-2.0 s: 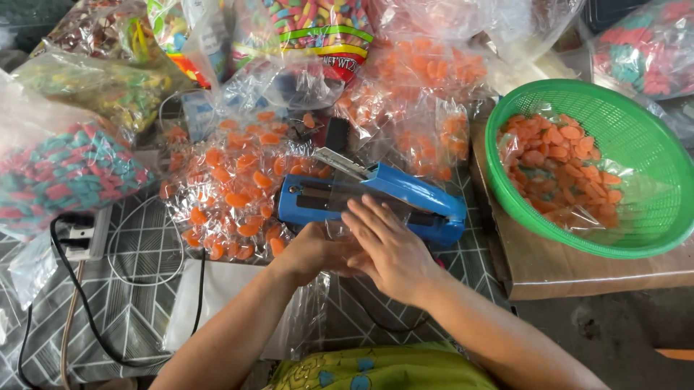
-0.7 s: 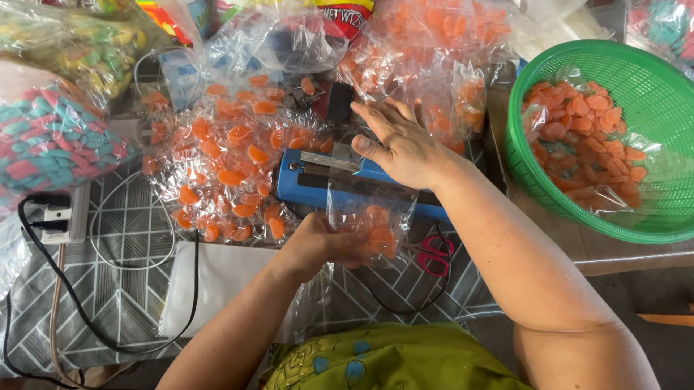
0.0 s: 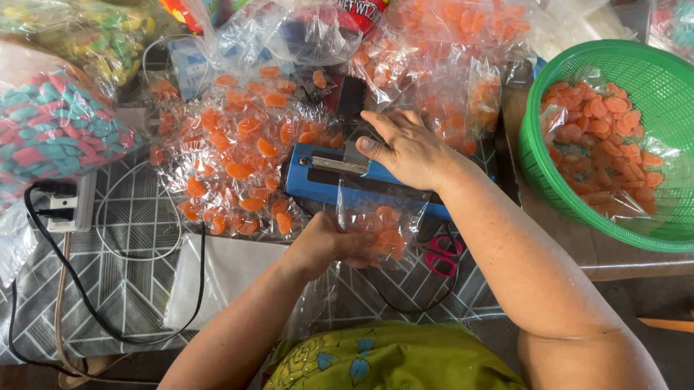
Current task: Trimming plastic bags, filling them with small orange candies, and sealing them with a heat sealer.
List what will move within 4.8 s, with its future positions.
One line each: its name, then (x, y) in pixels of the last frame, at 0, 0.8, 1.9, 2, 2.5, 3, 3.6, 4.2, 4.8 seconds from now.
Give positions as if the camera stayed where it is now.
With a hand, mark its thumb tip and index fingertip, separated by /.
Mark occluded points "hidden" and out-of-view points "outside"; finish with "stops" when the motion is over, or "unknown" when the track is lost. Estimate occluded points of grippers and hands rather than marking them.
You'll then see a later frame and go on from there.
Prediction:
blue heat sealer: (374, 185) (375, 184) (376, 182) (376, 182) (377, 181) (379, 183) (377, 182) (394, 180) (394, 180)
clear bag of orange candies: (380, 220) (378, 218) (378, 219) (378, 219) (378, 218) (378, 218) (378, 221) (375, 217) (354, 211)
left hand: (380, 239)/(376, 237) (381, 240)/(379, 230) (381, 236)/(381, 225) (381, 234)/(381, 225) (380, 231)/(380, 222) (382, 233)/(380, 223) (375, 233)/(382, 222) (378, 231)/(375, 219) (376, 236)/(374, 224)
right hand: (355, 135)/(362, 115) (355, 134)/(361, 121) (353, 137)/(365, 119) (353, 136)/(365, 119) (353, 136)/(365, 121) (355, 138)/(368, 124) (383, 131)/(381, 118) (423, 213)/(406, 177) (372, 204)/(350, 167)

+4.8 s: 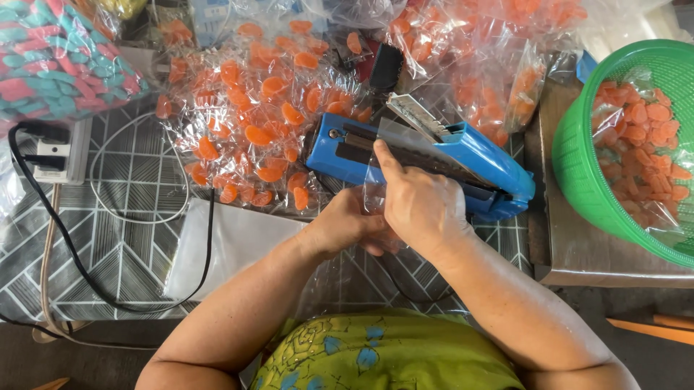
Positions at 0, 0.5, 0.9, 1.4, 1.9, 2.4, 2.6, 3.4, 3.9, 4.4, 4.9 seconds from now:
clear bag of orange candies: (380, 193) (406, 199) (411, 195) (442, 246) (466, 247) (530, 153) (546, 14) hidden hidden hidden hidden
clear plastic bag: hidden hidden hidden hidden hidden hidden hidden (284, 267) (275, 259) (296, 272) (343, 273)
left hand: (402, 222)/(397, 209) (409, 215)/(399, 207) (421, 215)/(403, 189) (439, 276)/(439, 244) (452, 269)/(438, 255) (423, 287)/(415, 219) (375, 254)/(378, 226) (296, 222)/(294, 221) (295, 266)/(303, 260) (311, 258)/(309, 261) (369, 338)/(358, 242)
right hand: (399, 187)/(379, 146) (457, 215)/(451, 164) (466, 219)/(464, 172) (436, 294)/(436, 228) (447, 268)/(442, 257) (562, 162)/(563, 150) (638, 55)/(592, 62) (417, 302)/(401, 272) (383, 300)/(372, 278) (320, 277)/(317, 277) (348, 300)/(360, 293)

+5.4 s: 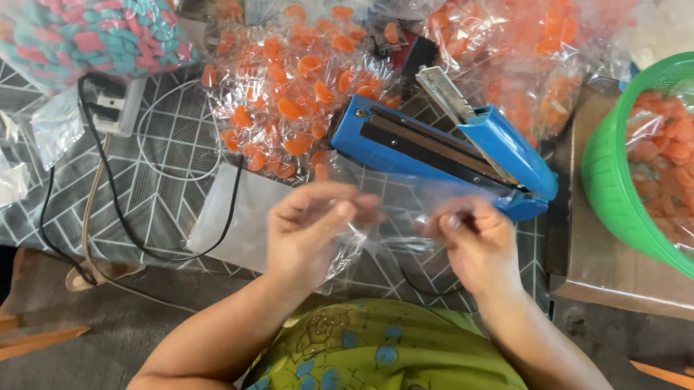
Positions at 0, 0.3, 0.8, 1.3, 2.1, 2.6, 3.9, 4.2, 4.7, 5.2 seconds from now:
clear plastic bag: (396, 222) (372, 236) (370, 246) (338, 236) (350, 242) (375, 243) (418, 237) (423, 230) (428, 239) (398, 245)
bunch of wrapped orange candies: hidden hidden hidden hidden hidden (462, 161) (433, 193) (430, 199) (432, 222) (401, 256)
left hand: (351, 210)/(356, 193) (365, 233)/(353, 191) (373, 216)/(368, 208) (330, 190)/(326, 183) (329, 183)/(333, 179) (360, 197)/(373, 186) (395, 188)/(408, 176) (395, 185)/(406, 171) (406, 188)/(415, 169) (400, 273)/(417, 253)
right hand: (441, 225)/(438, 219) (414, 223)/(402, 226) (389, 213)/(391, 221) (358, 133)/(348, 117) (350, 52)/(362, 65) (488, 141)/(487, 140) (446, 197)/(461, 173) (455, 193)/(447, 159) (434, 222)/(440, 182) (395, 228)/(381, 201)

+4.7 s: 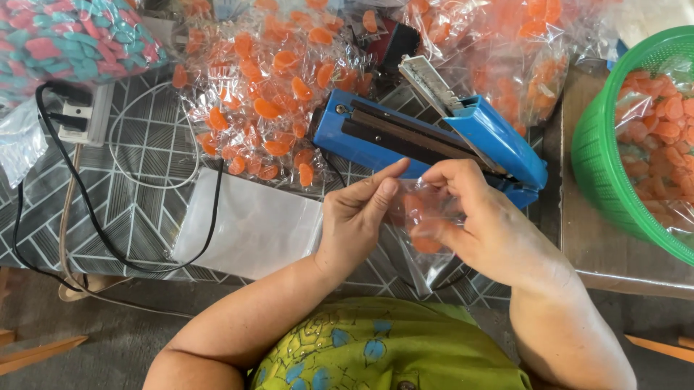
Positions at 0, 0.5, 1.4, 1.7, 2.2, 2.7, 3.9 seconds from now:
clear plastic bag: (418, 238) (389, 245) (389, 242) (410, 236) (400, 229) (398, 239) (407, 232)
bunch of wrapped orange candies: (422, 220) (392, 256) (387, 253) stops
bunch of wrapped orange candies: hidden hidden (293, 72) (427, 157) (417, 176) (414, 205) (454, 193)
left hand: (393, 186)/(403, 165) (392, 273)/(408, 251) (382, 257)/(400, 219) (381, 258)/(400, 218) (378, 253)/(394, 215) (372, 252)/(394, 217) (373, 248)/(385, 210)
right hand: (424, 220)/(429, 178) (382, 229)/(367, 202) (288, 72)/(276, 51) (412, 174)/(397, 120) (407, 196)/(394, 169) (415, 223)/(398, 200) (451, 207)/(439, 191)

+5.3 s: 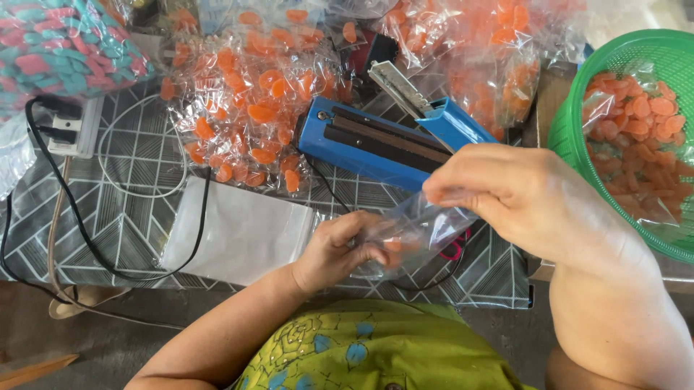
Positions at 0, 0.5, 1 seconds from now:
clear plastic bag: (418, 233) (398, 252) (405, 244)
bunch of wrapped orange candies: (445, 199) (432, 211) (419, 222)
left hand: (387, 260)/(387, 230) (389, 261)/(399, 228) (391, 260)/(401, 221)
right hand: (439, 200)/(426, 196) (460, 240)/(402, 254) (418, 211)/(416, 216)

